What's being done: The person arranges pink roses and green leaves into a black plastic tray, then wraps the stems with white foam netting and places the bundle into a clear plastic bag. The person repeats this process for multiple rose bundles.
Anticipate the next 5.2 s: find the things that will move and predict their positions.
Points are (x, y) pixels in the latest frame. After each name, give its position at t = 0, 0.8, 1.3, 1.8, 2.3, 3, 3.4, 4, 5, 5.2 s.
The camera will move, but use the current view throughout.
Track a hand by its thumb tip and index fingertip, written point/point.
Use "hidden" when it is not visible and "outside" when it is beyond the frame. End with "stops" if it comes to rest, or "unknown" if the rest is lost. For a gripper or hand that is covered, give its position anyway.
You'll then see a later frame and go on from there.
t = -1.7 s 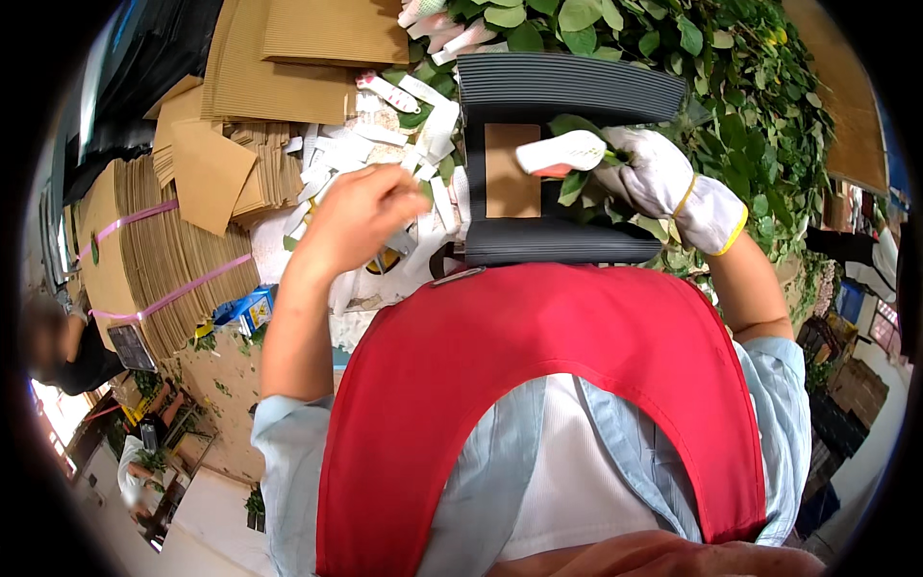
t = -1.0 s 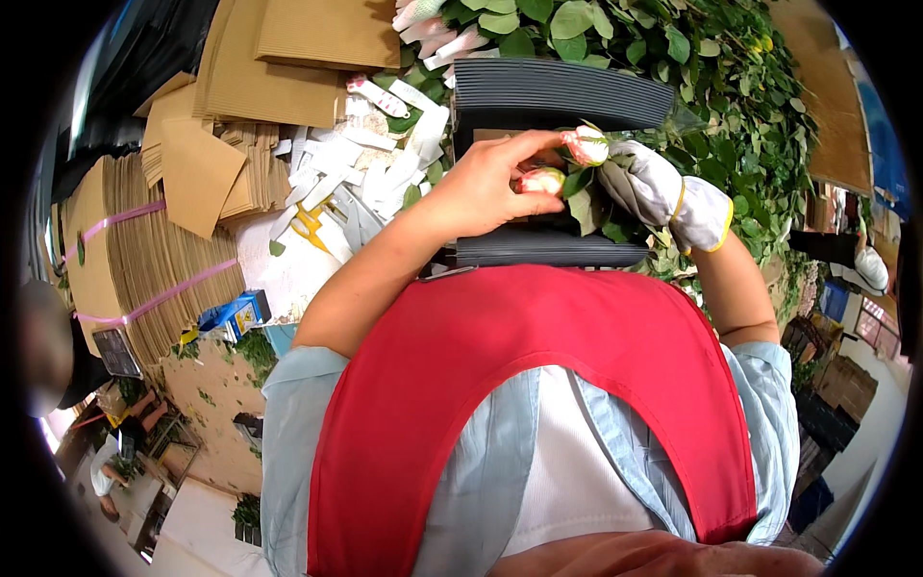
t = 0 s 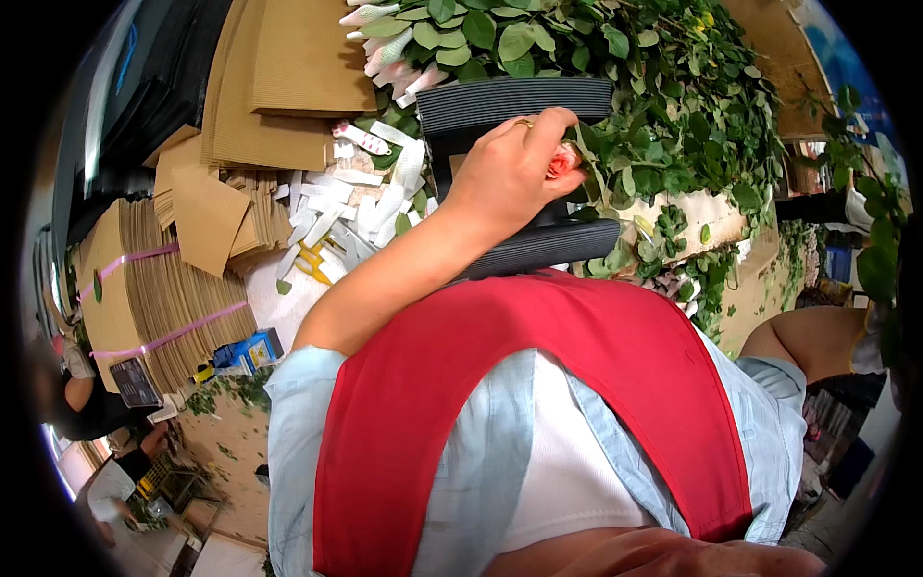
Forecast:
pair of pink roses: (837, 168) (847, 104) (841, 326) hidden hidden hidden hidden hidden hidden hidden
pink rose with leafy stem: (561, 162) (533, 158) hidden hidden hidden hidden hidden hidden hidden hidden
left hand: (573, 169)/(570, 121) (553, 175)/(557, 138) (541, 263)/(557, 177) (508, 267)/(500, 239) (475, 229)/(481, 225) (467, 225)/(474, 219) (474, 223)/(479, 218) (469, 223)/(476, 216) (424, 57)/(425, 27) (410, 47)/(400, 26)

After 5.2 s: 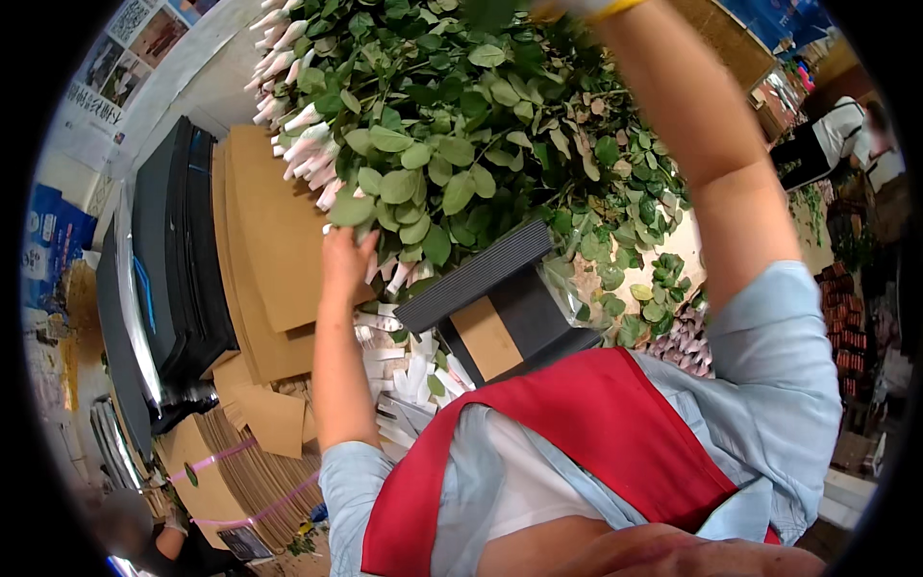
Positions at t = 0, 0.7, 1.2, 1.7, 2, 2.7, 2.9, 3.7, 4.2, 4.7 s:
bunch of pink roses: hidden (373, 127) (407, 170) (405, 168) outside (404, 206) (430, 296) (468, 272) (434, 276) (441, 247)
left hand: (375, 236)/(359, 219) (332, 142)/(314, 108) (374, 178)/(371, 144) (387, 192)/(376, 163) (300, 128)/(294, 109) (366, 225)/(357, 198) (367, 312)/(357, 270) (416, 433)/(376, 415) (416, 408)/(396, 399) (453, 383)/(407, 362)
right hand: outside (373, 126)/(336, 109) (424, 164)/(385, 142) (448, 167)/(404, 156) (619, 14)/outside (451, 188)/(385, 170) (468, 254)/(414, 253) (484, 255)/(435, 250) (451, 257)/(413, 250) (462, 250)/(418, 225)

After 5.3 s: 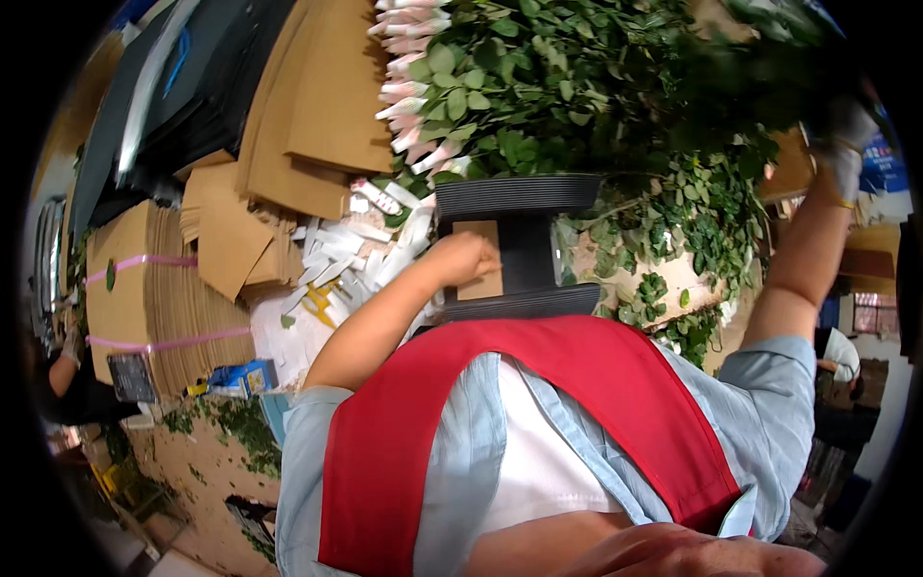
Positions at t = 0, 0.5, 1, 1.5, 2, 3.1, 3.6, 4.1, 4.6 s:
bunch of pink roses: (772, 65) (804, 166) (629, 210) (514, 249) (533, 244) (497, 260) (488, 264) (496, 261) (488, 266)
left hand: (492, 271)/(484, 267) (474, 294)/(473, 283) (464, 299)/(472, 275) (475, 306)/(486, 283) (474, 308)/(484, 287) (477, 300)/(475, 275) (472, 286)/(479, 259) (473, 270)/(477, 247) (474, 277)/(474, 247)
right hand: (766, 77)/(757, 39) (797, 157)/(796, 134) (662, 222)/(642, 190) (546, 254)/(529, 235) (572, 257)/(544, 232) (525, 256)/(501, 234) (517, 262)/(488, 234) (540, 237)/(531, 224) (516, 217)/(496, 209)

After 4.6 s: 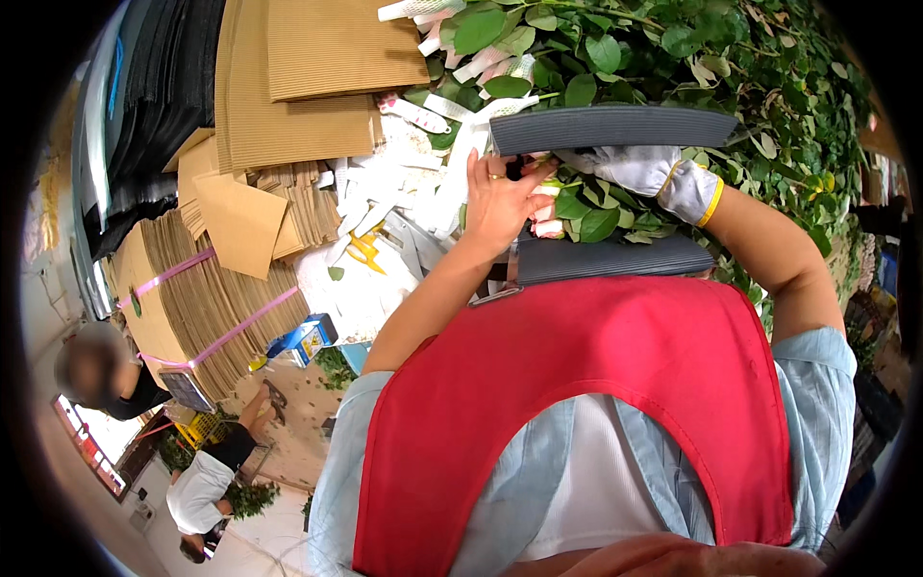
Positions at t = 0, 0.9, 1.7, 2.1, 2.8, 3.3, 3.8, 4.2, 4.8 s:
black corrugated sheet: hidden hidden hidden hidden hidden (55, 202) (589, 133) (598, 92) (589, 126)
bunch of pink roses: (570, 202) (563, 206) (543, 185) (552, 185) (564, 233) (564, 233) hidden hidden hidden
left hand: (550, 201)/(548, 164) (490, 187)/(482, 166) (546, 216)/(541, 177) (543, 217)/(542, 180) (543, 220)/(544, 189) (575, 221)/(576, 157) (522, 181)/(530, 197) (563, 213)/(558, 159) (575, 229)/(577, 153)
right hand: (601, 127)/(573, 115) (652, 209)/(619, 168) (581, 211)/(576, 189) (578, 222)/(577, 210) (598, 175)/(568, 139) (104, 132)/(105, 106) (672, 255)/(663, 228) (612, 207)/(570, 185) (273, 239)/(239, 223)

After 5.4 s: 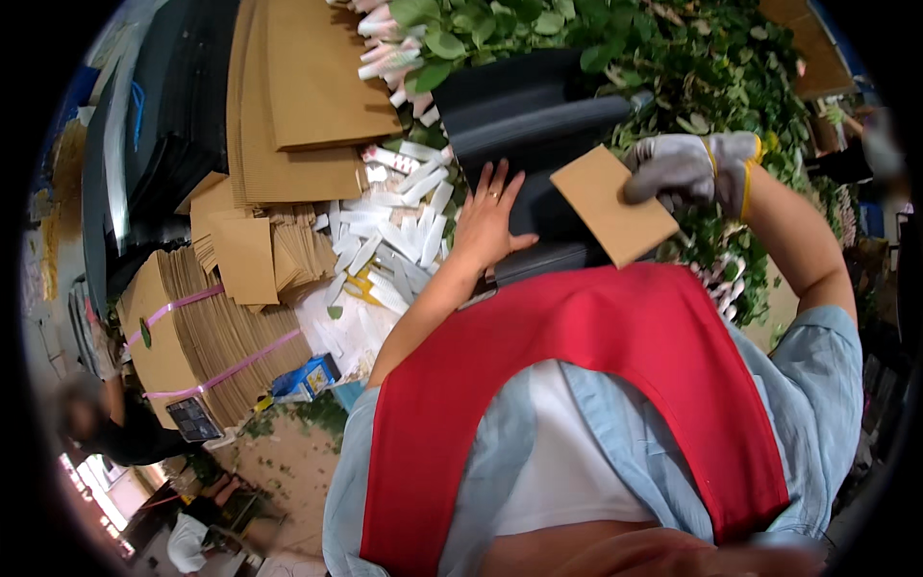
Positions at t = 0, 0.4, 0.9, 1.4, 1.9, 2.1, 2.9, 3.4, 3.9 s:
small brown cardboard piece: (614, 205) (524, 206) (521, 173) (519, 185) stops
bunch of roses in white foam nets: hidden hidden hidden (471, 14) outside outside outside (580, 188) (571, 198)
left hand: (530, 239)/(520, 175) (476, 236)/(469, 205) (518, 251)/(518, 180) (526, 231)/(529, 224) (520, 228)/(526, 219) (515, 228)/(521, 223) (516, 253)/(521, 232) (516, 244)/(524, 225) (520, 243)/(524, 210)
right hand: (612, 206)/(602, 200) (543, 199)/(549, 199) (549, 227)/(558, 214) (608, 6)/outside outside (778, 56)/(759, 24) outside (700, 168)/(679, 153) (653, 167)/(634, 140)

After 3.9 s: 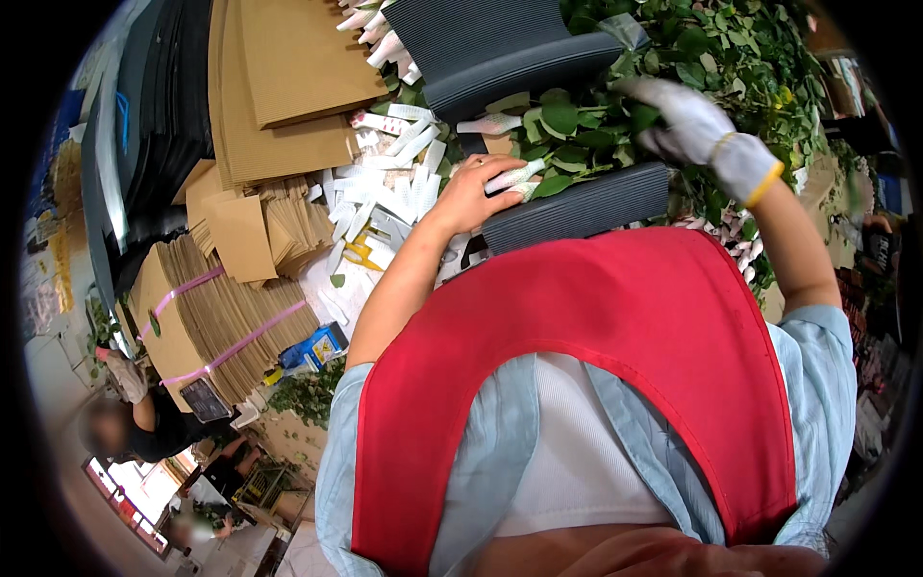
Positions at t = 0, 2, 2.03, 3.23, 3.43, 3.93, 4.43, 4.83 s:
rose in white foam net: hidden hidden hidden hidden outside (457, 46) (418, 7) (520, 69)
left hand: (519, 199)/(521, 164) (511, 191)/(511, 155) (509, 194)/(508, 158) (512, 195)/(503, 155) (510, 196)/(509, 157) (515, 193)/(515, 153) (520, 191)/(519, 151) (513, 185)/(510, 147)
right hand: (657, 114)/(634, 86) (633, 29)/(631, 30) (629, 17)/(627, 18) outside outside outside outside (697, 94)/(671, 70)

